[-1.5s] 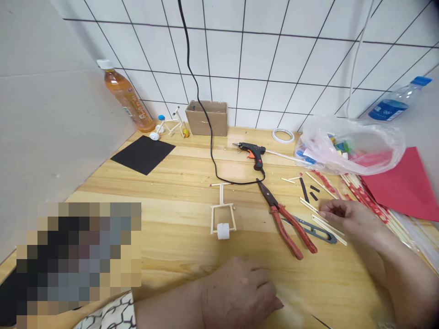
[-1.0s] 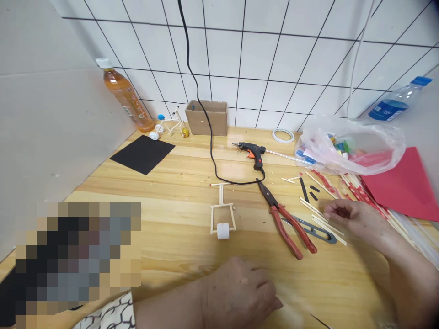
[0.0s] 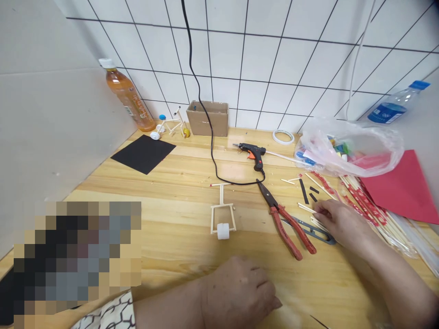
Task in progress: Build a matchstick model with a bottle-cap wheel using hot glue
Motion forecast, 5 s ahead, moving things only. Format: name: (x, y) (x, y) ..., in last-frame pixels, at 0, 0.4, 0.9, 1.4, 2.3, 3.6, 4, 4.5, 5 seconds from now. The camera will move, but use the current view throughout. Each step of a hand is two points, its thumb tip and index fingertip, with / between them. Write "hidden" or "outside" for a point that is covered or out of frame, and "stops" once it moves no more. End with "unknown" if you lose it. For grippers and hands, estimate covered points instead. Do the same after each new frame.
thin wooden stick: (312, 211) (299, 228) (266, 254) (273, 267) (265, 270) (269, 274) (268, 273) (264, 262) (261, 260)
thin wooden stick: (318, 220) (301, 229) (268, 255) (274, 268) (267, 271) (321, 211) (319, 209) (324, 217) (324, 217)
thin wooden stick: hidden hidden (324, 229) (324, 229) (324, 229) (324, 229) (324, 229) (271, 263) (263, 262)
left hand: (282, 304)/(263, 303) (272, 268)/(274, 270) (269, 264)/(268, 263) (273, 274)/(271, 276) (273, 264)/(263, 266) (273, 267)/(265, 269) (276, 271)/(266, 271) (269, 256)/(262, 260) (269, 261)/(265, 265)
right hand: (316, 213)/(318, 218) (301, 233)/(299, 241) (265, 264)/(263, 273) (273, 268)/(274, 280) (261, 278)/(271, 286) (328, 226)/(330, 231) (326, 225)/(330, 231) (272, 264)/(273, 269) (266, 262)/(266, 269)

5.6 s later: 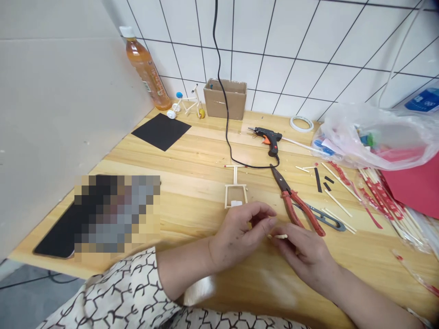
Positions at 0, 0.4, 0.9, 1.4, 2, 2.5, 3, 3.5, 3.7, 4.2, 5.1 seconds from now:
thin wooden stick: (279, 237) (283, 238) (280, 236) (283, 243) (282, 238) (284, 227) (284, 237) hidden hidden hidden hidden
thin wooden stick: (282, 237) (285, 237) (282, 236) (284, 243) (284, 238) (289, 226) (286, 237) hidden hidden hidden hidden
left hand: (276, 220)/(277, 221) (281, 235)/(286, 235) (282, 239)/(283, 239) (283, 245)/(285, 246) (285, 243)/(285, 239) (273, 220)/(276, 222) (282, 234)/(283, 231) (283, 244)/(288, 243) (283, 244)/(288, 245) (284, 245)/(287, 247) (284, 248)/(286, 249)
right hand: (281, 241)/(273, 242) (280, 241)/(272, 243) (278, 240)/(270, 243) (279, 244)/(277, 251) (280, 239)/(277, 247) (282, 229)/(279, 231) (283, 238)/(274, 239) (282, 241)/(273, 245) (282, 241)/(275, 247) (282, 241)/(273, 245) (283, 243)/(277, 251)

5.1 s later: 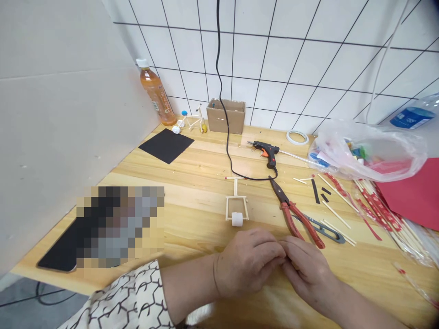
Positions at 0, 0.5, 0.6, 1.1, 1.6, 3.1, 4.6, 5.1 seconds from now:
black hot glue gun: (268, 150) (268, 150) (268, 150) (268, 150) (268, 150) (268, 150) (282, 127) (323, 77)
thin wooden stick: hidden hidden (283, 260) (283, 259) (248, 216) (251, 242) (236, 206) (236, 205)
thin wooden stick: hidden hidden (285, 261) (285, 259) (275, 245) (268, 242) stops
left hand: (283, 259)/(286, 260) (285, 263)/(288, 262) (284, 262)/(285, 260) (283, 261)/(283, 261) (243, 221)/(251, 222) (244, 239)/(256, 241) (231, 216)/(241, 213) (231, 216)/(241, 212)
right hand: (283, 255)/(278, 263) (284, 259)/(278, 264) (284, 259)/(277, 264) (285, 257)/(275, 260) (288, 254)/(269, 247) (261, 233)/(247, 227) (281, 141)/(281, 143) (313, 103)/(319, 103)

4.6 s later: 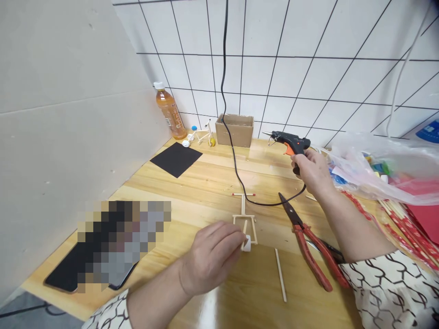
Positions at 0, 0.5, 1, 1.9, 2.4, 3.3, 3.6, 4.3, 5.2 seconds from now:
black hot glue gun: (292, 143) (337, 97) (330, 130) (268, 180) (268, 186) (269, 196) stops
thin wooden stick: (244, 231) (244, 231) (244, 229) (243, 221) stops
left hand: (239, 243)/(249, 241) (239, 242)/(249, 240) (239, 240)/(250, 236) (238, 228)/(246, 226) stops
right hand: (291, 158)/(292, 160) (327, 122)/(333, 122) (321, 151)/(322, 152) (276, 193)/(269, 192) unknown

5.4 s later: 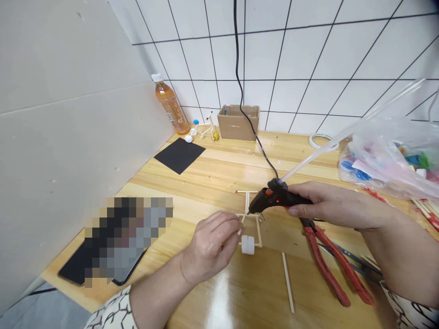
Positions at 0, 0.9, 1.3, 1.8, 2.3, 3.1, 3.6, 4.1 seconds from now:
black hot glue gun: (274, 196) (274, 197) (275, 194) (297, 160) (329, 131) (288, 190) (275, 201) (275, 201)
right hand: (287, 212)/(266, 198) (286, 212)/(268, 201) (288, 211)/(269, 201) (308, 181)/(295, 174) (332, 157)/(318, 153) (302, 208)/(277, 194) (289, 216)/(265, 201) (288, 216)/(265, 203)

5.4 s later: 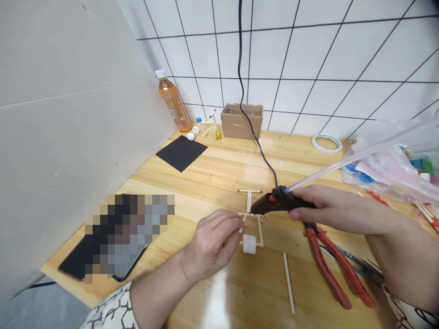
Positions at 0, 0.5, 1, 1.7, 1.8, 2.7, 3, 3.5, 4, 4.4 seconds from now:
black hot glue gun: (277, 201) (277, 201) (277, 200) (277, 200) (277, 200) (277, 199) (279, 198) (284, 192) (304, 154) (292, 158)
thin wooden stick: (244, 221) (244, 221) (244, 221) (245, 221) (245, 221) (240, 219) (224, 204) (232, 207) (235, 208) (236, 206)
left hand: (238, 230)/(248, 228) (238, 230)/(248, 228) (239, 230)/(248, 228) (240, 230)/(249, 228) (240, 230)/(249, 229) (236, 224)/(244, 222) (225, 208)/(230, 204) (230, 210)/(235, 209) (231, 210)/(238, 207) (234, 209)/(240, 208)
right hand: (290, 216)/(267, 202) (289, 216)/(266, 200) (287, 214)/(265, 199) (289, 216)/(265, 200) (288, 216)/(265, 200) (290, 215)/(266, 200) (292, 214)/(269, 199) (298, 208)/(279, 200) (307, 158)/(308, 169) (294, 164)/(298, 172)

